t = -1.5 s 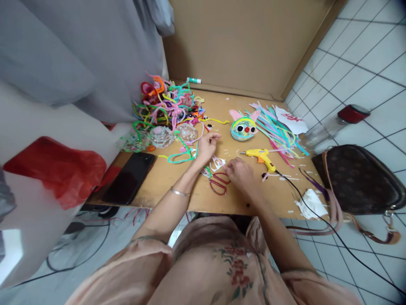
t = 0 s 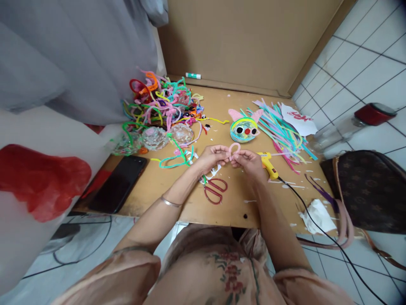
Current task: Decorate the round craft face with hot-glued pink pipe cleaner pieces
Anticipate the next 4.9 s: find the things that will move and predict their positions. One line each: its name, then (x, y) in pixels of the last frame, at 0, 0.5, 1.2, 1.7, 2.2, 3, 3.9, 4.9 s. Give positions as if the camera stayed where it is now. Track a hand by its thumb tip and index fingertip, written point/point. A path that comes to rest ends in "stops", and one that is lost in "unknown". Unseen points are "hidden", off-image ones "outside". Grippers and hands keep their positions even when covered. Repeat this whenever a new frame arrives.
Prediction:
short pink pipe cleaner piece: (234, 150) (233, 149) (232, 157) (236, 159) (237, 157) (228, 163) (233, 165) (231, 162)
yellow hot glue gun: (267, 163) (267, 163) (267, 163) (267, 163) (267, 163) (267, 163) (263, 151) (265, 149)
left hand: (233, 156)/(229, 153) (234, 154)/(229, 153) (233, 155)/(234, 155) (237, 159)/(235, 163) (242, 154)/(238, 161) (234, 150)/(234, 152) (237, 151)/(238, 155) (237, 150)/(237, 155)
right hand: (233, 155)/(235, 155) (230, 155)/(233, 155) (232, 161)/(232, 148) (239, 157)/(242, 143) (241, 151)/(244, 143) (247, 152)/(247, 150) (258, 157)/(269, 155) (259, 156)/(269, 155)

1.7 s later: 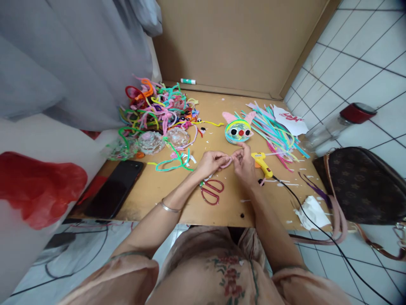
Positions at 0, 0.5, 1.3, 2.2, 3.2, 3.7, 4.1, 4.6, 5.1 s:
short pink pipe cleaner piece: (231, 159) (232, 157) (223, 164) (228, 165) (226, 163) (226, 163) (227, 163) (227, 161) (225, 155)
yellow hot glue gun: (261, 162) (261, 162) (261, 162) (256, 150) (258, 149) (257, 149) (256, 149) (255, 156) (261, 162)
left hand: (232, 159)/(230, 164) (236, 155)/(233, 161) (228, 151)/(229, 153) (232, 151)/(233, 156) (231, 150)/(231, 156) (231, 150)/(231, 156) (231, 150)/(232, 156) (228, 149)/(229, 150) (224, 144)/(219, 147)
right hand: (234, 158)/(236, 144) (235, 152)/(238, 144) (242, 152)/(241, 151) (252, 157)/(262, 154) (253, 156)/(263, 155) (253, 156)/(262, 154) (253, 156)/(262, 155) (252, 160)/(262, 159) (232, 152)/(229, 152)

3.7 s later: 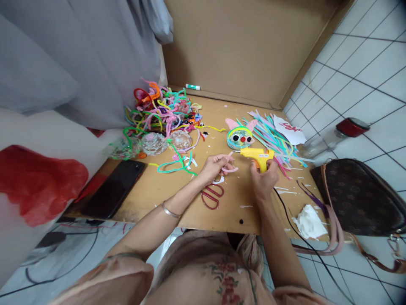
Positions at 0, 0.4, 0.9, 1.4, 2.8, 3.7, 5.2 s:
yellow hot glue gun: (258, 156) (257, 156) (255, 163) (262, 169) stops
left hand: (233, 156)/(233, 161) (233, 156)/(233, 161) (230, 155)/(231, 155) (227, 149)/(221, 152) (231, 155)/(228, 155) (232, 157)/(232, 154) (232, 153)/(229, 159)
right hand: (254, 163)/(263, 161) (253, 163)/(262, 162) (252, 167)/(261, 166) (234, 158)/(231, 157) (233, 154)/(232, 155) (232, 153)/(233, 157) (228, 158)/(229, 160)

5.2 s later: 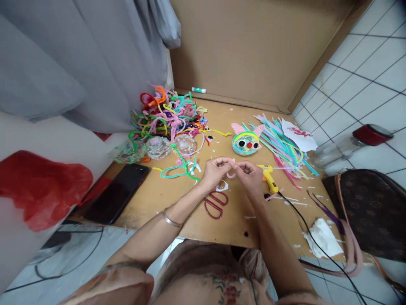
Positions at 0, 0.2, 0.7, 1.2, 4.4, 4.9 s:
short pink pipe cleaner piece: (232, 171) (232, 172) (233, 173) (233, 173) (242, 161) (242, 163)
right hand: (233, 165)/(234, 167) (237, 163)/(237, 161) (237, 164)/(236, 167) (237, 165)/(236, 166) (252, 158)/(250, 161) (247, 159)/(246, 163)

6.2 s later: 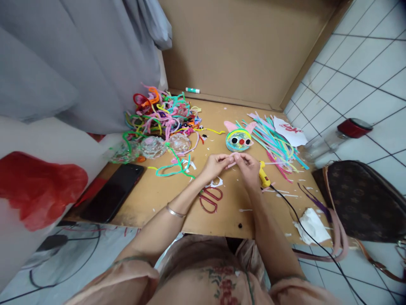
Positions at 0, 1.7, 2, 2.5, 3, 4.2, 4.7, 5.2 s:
short pink pipe cleaner piece: (232, 161) (233, 140) stops
left hand: (237, 157)/(233, 163) (228, 140)/(226, 143) (227, 142)/(227, 143) (228, 142)/(227, 143) (228, 141)/(227, 143) (228, 140)/(228, 141) (227, 138)/(227, 141) (226, 137)/(225, 141)
right hand: (236, 154)/(234, 155) (239, 145)/(238, 140) (238, 142)/(235, 138) (238, 142)/(235, 138) (238, 142)/(236, 138) (239, 142)/(236, 138) (238, 142)/(236, 138) (237, 142)/(235, 142)

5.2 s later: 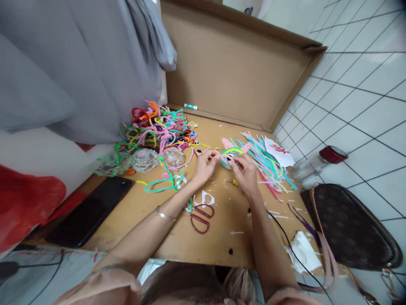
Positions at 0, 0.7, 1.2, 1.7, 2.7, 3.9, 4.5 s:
short pink pipe cleaner piece: (226, 158) (221, 167) (219, 173) (222, 181) (225, 182) (215, 170) (217, 173)
yellow hot glue gun: (236, 182) (236, 182) (236, 182) (236, 182) (236, 182) (249, 165) (247, 170)
left hand: (220, 155)/(219, 159) (224, 170)/(227, 169) (223, 171)/(224, 178) (225, 176)/(222, 186) (228, 177)/(226, 187) (219, 166)/(219, 173) (221, 169)/(221, 177)
right hand: (230, 161)/(229, 160) (226, 176)/(220, 170) (223, 173)/(220, 171) (222, 175)/(223, 176) (226, 172)/(226, 174) (241, 171)/(252, 167) (242, 177)/(252, 170)

